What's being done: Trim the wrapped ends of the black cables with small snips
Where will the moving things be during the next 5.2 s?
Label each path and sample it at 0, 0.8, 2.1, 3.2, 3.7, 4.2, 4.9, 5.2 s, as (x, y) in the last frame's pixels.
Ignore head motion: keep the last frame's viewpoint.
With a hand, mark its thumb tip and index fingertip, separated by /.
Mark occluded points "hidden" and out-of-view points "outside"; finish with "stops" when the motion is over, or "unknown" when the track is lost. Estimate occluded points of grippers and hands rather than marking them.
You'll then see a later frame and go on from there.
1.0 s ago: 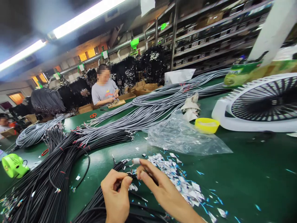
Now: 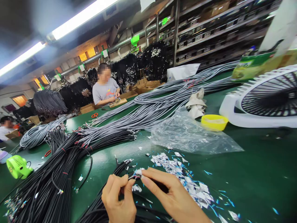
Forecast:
small black snips: (160, 185) (162, 179) (167, 174) (163, 173) (167, 175) (168, 177) (164, 180) (164, 182)
black cable: (124, 183) (123, 187) (128, 189) (123, 183) (126, 187) (128, 188) (125, 186) (126, 187)
left hand: (128, 177)/(133, 182) (134, 177)/(139, 192) (140, 177)/(142, 201) (133, 173)/(140, 190) (137, 175)/(143, 191) (138, 177)/(144, 190) (136, 173)/(139, 186) (137, 177)/(141, 187)
right hand: (139, 174)/(132, 177) (139, 174)/(145, 181) (142, 172)/(147, 175) (143, 165)/(149, 177) (145, 168)/(147, 179) (147, 172)/(147, 180) (145, 169)/(148, 183) (143, 170)/(145, 182)

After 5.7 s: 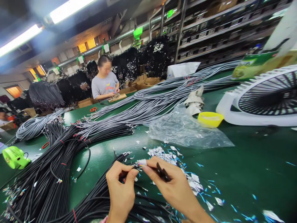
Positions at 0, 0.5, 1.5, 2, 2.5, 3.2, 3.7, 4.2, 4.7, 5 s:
small black snips: (162, 173) (161, 173) (159, 175) (162, 174) (157, 178) (163, 176) (159, 173) (162, 169) (164, 165) (169, 163)
left hand: (135, 167)/(136, 174) (135, 168)/(136, 175) (139, 166)/(140, 178) (139, 166)/(141, 177) (136, 167)/(140, 176) (136, 167)/(139, 175) (136, 167)/(140, 175) (137, 167)/(139, 175) (138, 162)/(140, 177) (134, 177)/(138, 182)
right hand: (144, 163)/(143, 174) (143, 163)/(139, 169) (143, 164)/(138, 169) (145, 163)/(144, 171) (144, 167)/(142, 176) (146, 165)/(145, 171) (144, 164)/(145, 174) (145, 164)/(145, 174) (144, 164)/(142, 159) (155, 151)/(160, 168)

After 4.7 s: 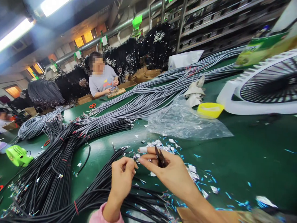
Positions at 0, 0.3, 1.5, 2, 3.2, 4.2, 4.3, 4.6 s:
small black snips: (160, 158) (164, 155) (151, 160) (154, 163) (154, 166) (148, 176) (152, 171) (155, 168)
left hand: (134, 156)/(137, 170) (132, 171)/(137, 174) (124, 162)/(128, 163) (125, 161)/(127, 150) (128, 162)/(131, 170) (132, 161)/(136, 177) (131, 160)/(133, 180) (132, 163)/(137, 172)
right hand: (140, 158)/(139, 153) (151, 145)/(156, 161) (138, 154)/(140, 167) (134, 155)/(138, 165) (136, 159)/(134, 159) (139, 164)/(136, 173) (138, 160)/(138, 170) (138, 157)/(139, 166)

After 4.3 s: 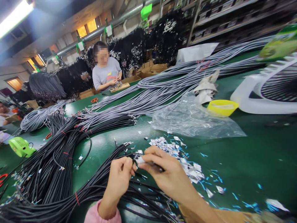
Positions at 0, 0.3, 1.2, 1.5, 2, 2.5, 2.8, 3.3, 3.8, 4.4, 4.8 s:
small black snips: (156, 167) (159, 164) (155, 159) (154, 161) (153, 170) (154, 171) (156, 170) (158, 168) (160, 164) (151, 156) (174, 152)
black cable: (125, 167) (123, 165) (125, 171) (127, 171) (121, 165) (122, 166) (123, 169) (120, 168) (125, 174) (123, 171) (118, 167)
left hand: (134, 156)/(134, 175) (135, 158)/(139, 167) (139, 165)/(136, 170) (128, 162)/(134, 170) (120, 162)/(128, 167) (123, 163)/(130, 168) (125, 163)/(130, 165) (130, 160)/(135, 176) (135, 164)/(136, 174) (136, 165)/(135, 170) (131, 159)/(130, 169)
right hand: (141, 156)/(141, 166) (142, 153)/(142, 162) (138, 158)/(139, 162) (133, 158)/(142, 168) (135, 162)/(127, 162) (134, 161)/(126, 163) (137, 161)/(129, 160) (137, 160)/(133, 164) (137, 156)/(150, 171) (135, 159)/(140, 164) (154, 144)/(156, 149)

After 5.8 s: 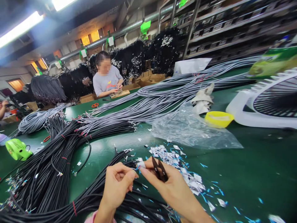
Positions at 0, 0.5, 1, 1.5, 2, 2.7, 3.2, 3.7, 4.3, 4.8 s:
small black snips: (160, 170) (160, 168) (156, 167) (157, 167) (158, 167) (159, 181) (157, 173) (159, 178) (158, 170) (161, 171)
left hand: (138, 170)/(139, 179) (141, 174)/(138, 180) (145, 173)/(139, 180) (143, 173)/(138, 179) (142, 173)/(139, 177) (136, 166)/(132, 174) (134, 170)/(134, 176) (136, 172)/(135, 177) (134, 172)/(139, 176) (142, 180)/(134, 185)
right hand: (141, 167)/(140, 173) (142, 167)/(142, 172) (143, 167)/(141, 170) (141, 167)/(138, 170) (143, 166)/(139, 169) (141, 169)/(139, 177) (140, 164)/(143, 178) (143, 169)/(143, 181) (140, 164)/(146, 177) (140, 170)/(147, 181)

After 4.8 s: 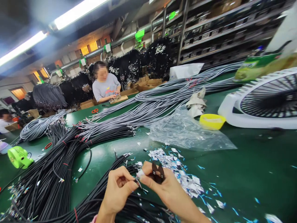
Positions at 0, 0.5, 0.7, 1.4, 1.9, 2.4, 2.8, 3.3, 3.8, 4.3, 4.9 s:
small black snips: (157, 173) (157, 172) (156, 172) (155, 170) (155, 176) (152, 181) (153, 181) (155, 180) (155, 180) (153, 180) (162, 175)
black cable: (124, 180) (127, 177) (128, 177) (131, 180) (130, 180) (118, 179) (119, 179) (122, 178) (122, 180) (120, 174) (124, 184)
left hand: (140, 182)/(133, 189) (126, 174)/(134, 183) (128, 173)/(134, 179) (131, 175)/(138, 180) (128, 175)/(136, 179) (125, 173)/(130, 180) (127, 173)/(131, 181) (125, 173)/(130, 174) (128, 174)/(131, 179) (130, 168)/(133, 187) (133, 174)/(136, 183)
right hand: (138, 173)/(145, 183) (138, 170)/(138, 178) (138, 171)/(137, 179) (140, 171)/(145, 183) (138, 172)/(140, 182) (135, 173)/(128, 169) (137, 171)/(128, 170) (136, 172)/(129, 169) (137, 171)/(131, 169) (137, 171)/(131, 171) (142, 172)/(143, 180)

